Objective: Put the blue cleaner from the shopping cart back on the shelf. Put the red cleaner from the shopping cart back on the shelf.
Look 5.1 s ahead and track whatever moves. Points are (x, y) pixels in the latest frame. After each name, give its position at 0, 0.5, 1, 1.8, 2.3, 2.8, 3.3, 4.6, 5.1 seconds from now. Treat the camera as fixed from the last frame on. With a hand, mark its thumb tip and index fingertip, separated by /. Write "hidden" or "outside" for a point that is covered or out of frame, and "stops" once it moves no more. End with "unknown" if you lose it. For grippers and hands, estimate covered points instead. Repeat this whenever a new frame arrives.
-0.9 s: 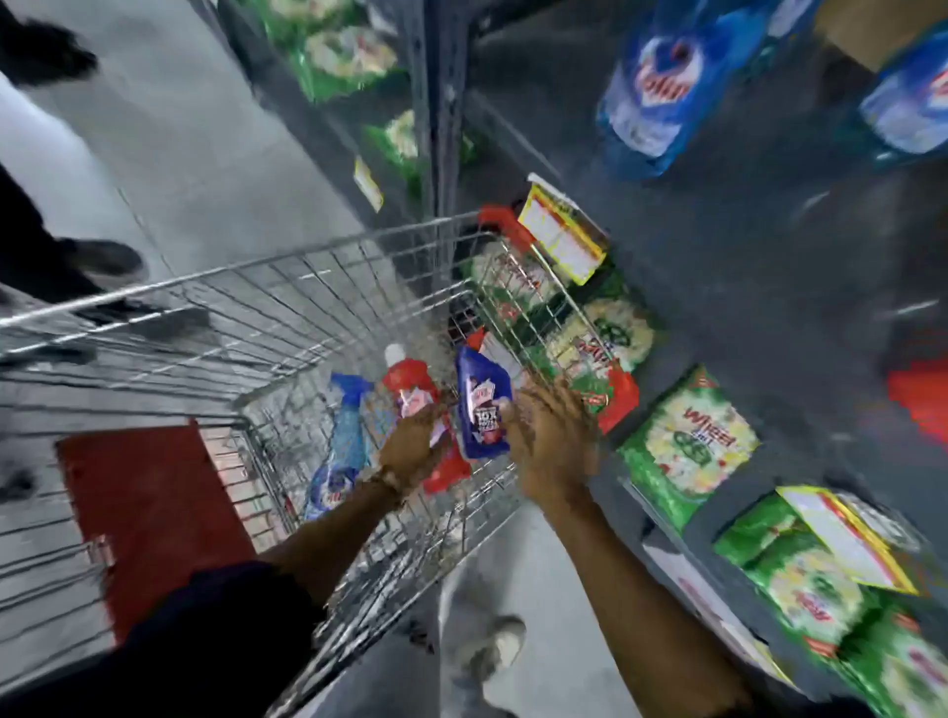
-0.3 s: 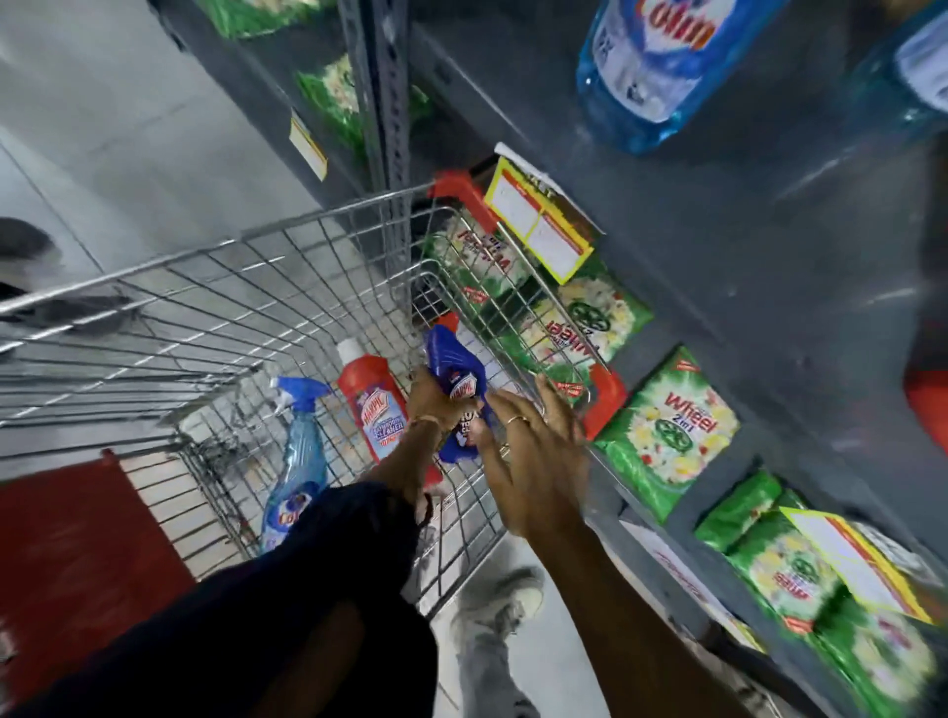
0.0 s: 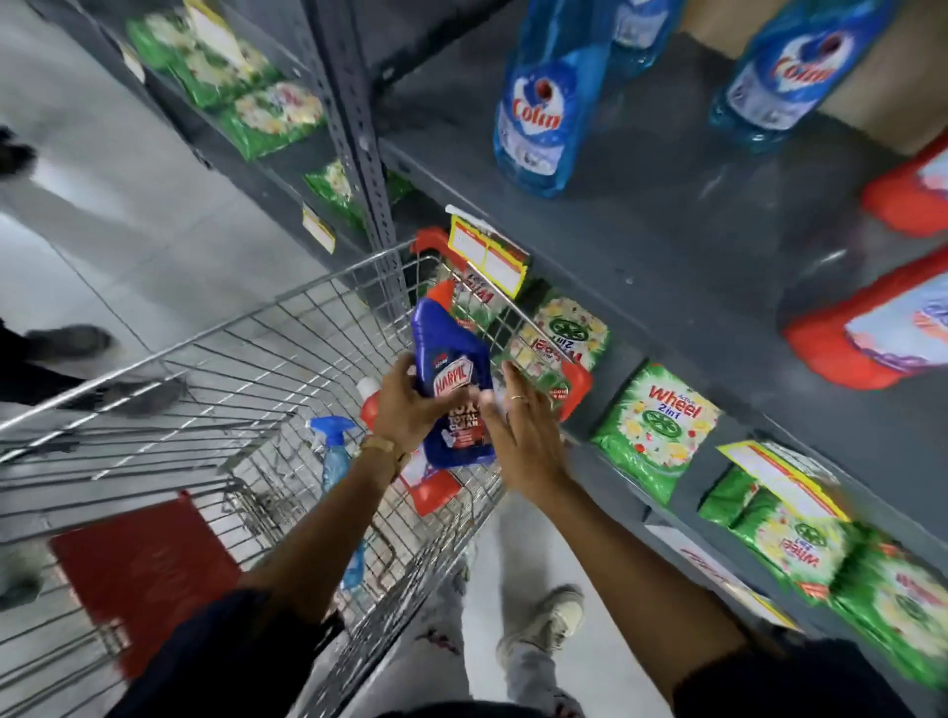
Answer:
dark blue Harpic toilet cleaner bottle: (452, 382) (855, 622) outside outside outside stops
red Harpic bathroom cleaner bottle: (407, 456) (407, 456) (407, 456) (407, 456) (407, 456) (407, 456) (405, 444) outside outside
left hand: (471, 399)/(438, 364) (777, 548)/(789, 507) outside outside outside (405, 481)/(397, 493) (417, 459)/(408, 457) outside outside
right hand: (480, 392)/(497, 365) (900, 612)/(806, 556) outside outside outside (460, 479)/(466, 455) (446, 457)/(459, 443) outside outside

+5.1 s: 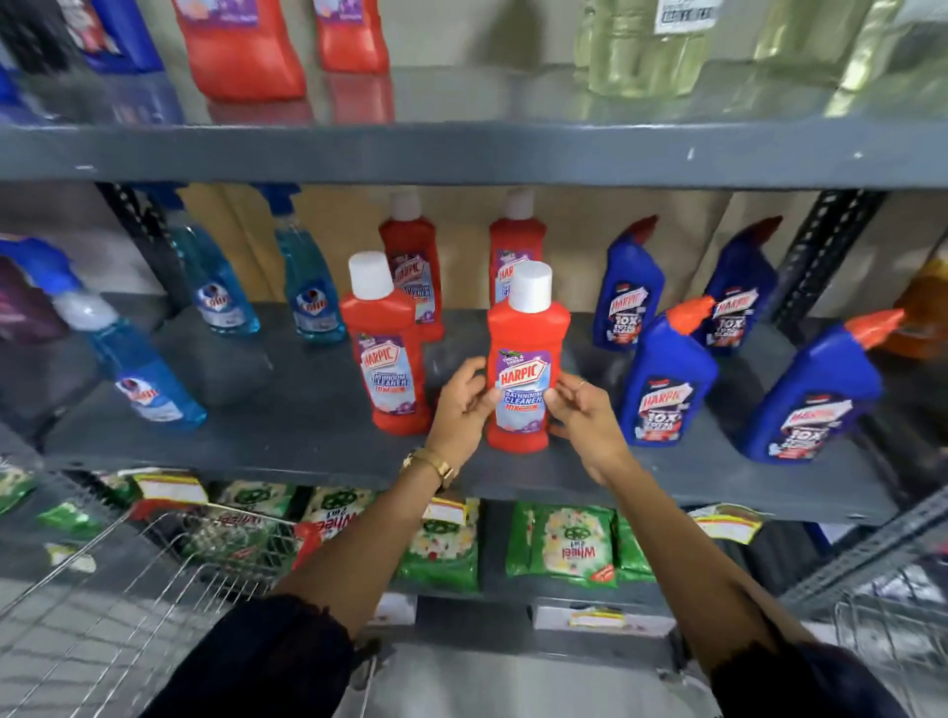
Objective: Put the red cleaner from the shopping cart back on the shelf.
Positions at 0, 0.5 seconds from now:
right hand: (544, 393)/(533, 373) (555, 391)/(560, 373)

